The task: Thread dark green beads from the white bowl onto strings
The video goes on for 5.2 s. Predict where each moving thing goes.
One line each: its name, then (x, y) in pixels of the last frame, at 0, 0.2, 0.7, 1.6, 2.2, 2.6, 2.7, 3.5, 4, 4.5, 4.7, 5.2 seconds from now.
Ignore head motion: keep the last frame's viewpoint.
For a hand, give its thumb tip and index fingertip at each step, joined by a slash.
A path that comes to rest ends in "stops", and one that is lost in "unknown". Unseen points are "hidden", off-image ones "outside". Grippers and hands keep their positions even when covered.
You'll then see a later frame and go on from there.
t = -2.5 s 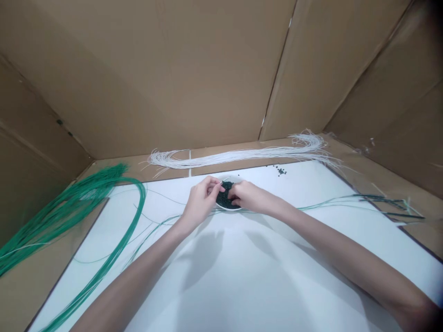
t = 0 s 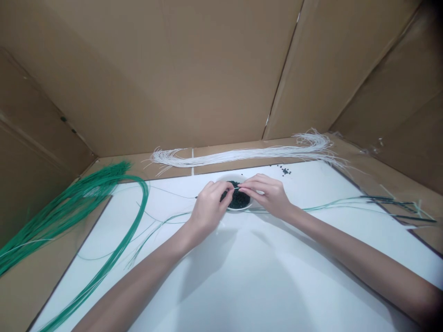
dark green bead: hidden hidden hidden hidden hidden (234, 196) (234, 195) (236, 185) stops
left hand: (232, 192)/(234, 194) (232, 192)/(235, 194) (233, 193)/(237, 195) (230, 194)/(233, 190) (224, 186)/(227, 189) (225, 188)/(228, 189) (225, 188)/(228, 188) (229, 188)/(231, 190) (229, 188)/(231, 190) (230, 187)/(233, 189) (231, 188)/(233, 190) (233, 192)/(236, 187)
right hand: (243, 190)/(238, 190) (244, 190)/(239, 190) (243, 192)/(239, 192) (245, 191)/(242, 192) (241, 201)/(236, 202) (238, 197)/(236, 199) (237, 196)/(235, 197) (241, 185)/(238, 185) (241, 186)/(238, 185) (240, 188)/(238, 185) stops

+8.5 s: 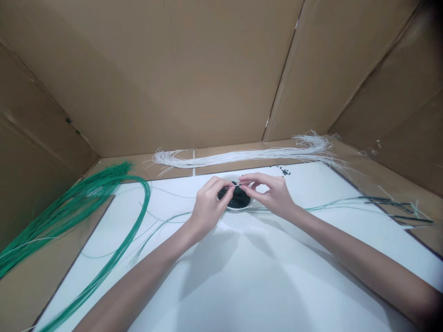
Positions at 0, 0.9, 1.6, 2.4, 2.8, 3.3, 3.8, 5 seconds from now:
left hand: (232, 189)/(235, 189) (234, 191)/(237, 190) (226, 192)/(230, 189) (219, 194)/(220, 199) (230, 190)/(233, 190) (225, 187)/(226, 189) (228, 185)/(228, 189) (231, 187)/(232, 192)
right hand: (245, 187)/(239, 182) (245, 189)/(240, 184) (245, 186)/(241, 180) (244, 185)/(240, 179) (238, 187)/(234, 180) (237, 201)/(234, 203) (240, 183)/(237, 185) (241, 186)/(239, 187)

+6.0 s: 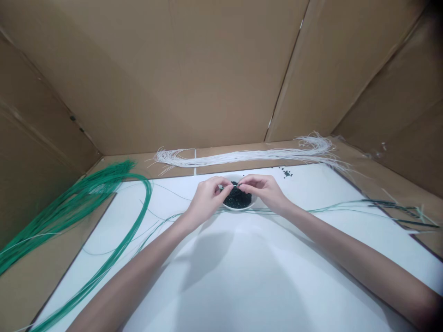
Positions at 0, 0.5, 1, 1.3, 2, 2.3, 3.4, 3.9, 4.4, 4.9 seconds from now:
left hand: (231, 187)/(233, 192) (229, 188)/(232, 191) (232, 188)/(234, 191) (231, 189)/(234, 192) (231, 189)/(237, 189) (234, 192)/(239, 182) (231, 188)/(234, 190) (232, 190)/(234, 192) stops

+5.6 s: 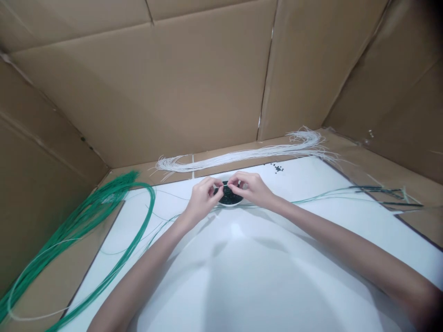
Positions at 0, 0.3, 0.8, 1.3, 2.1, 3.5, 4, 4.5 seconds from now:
thin pale beading string: (224, 185) (215, 184) (213, 190) (223, 191) stops
right hand: (232, 186)/(229, 188) (233, 200)/(231, 199) (230, 191)/(227, 190) (230, 192)/(227, 188) (230, 192)/(227, 188) (230, 194)/(227, 192) (230, 193)/(229, 194) (233, 191)/(230, 193)

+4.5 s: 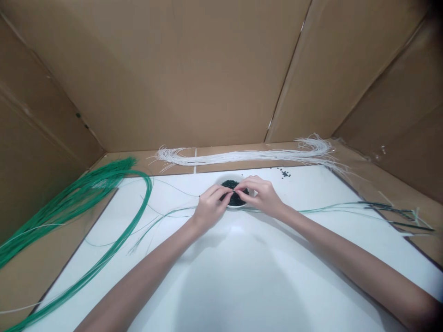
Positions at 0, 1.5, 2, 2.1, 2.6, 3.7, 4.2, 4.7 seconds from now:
thin pale beading string: (232, 191) (224, 183) (228, 184) (228, 184) (231, 185) (233, 186) stops
left hand: (231, 195)/(233, 193) (226, 184)/(226, 186) (229, 188)/(232, 188) (230, 188)/(232, 189) (231, 189)/(235, 190) (231, 190)/(234, 190) (232, 191)/(235, 191) (233, 192)/(236, 187)
right hand: (239, 191)/(236, 194) (240, 185)/(237, 180) (241, 187)/(240, 182) (242, 187)/(240, 183) (242, 187)/(242, 184) (242, 190)/(238, 175) (242, 190)/(239, 175) (240, 191)/(238, 192)

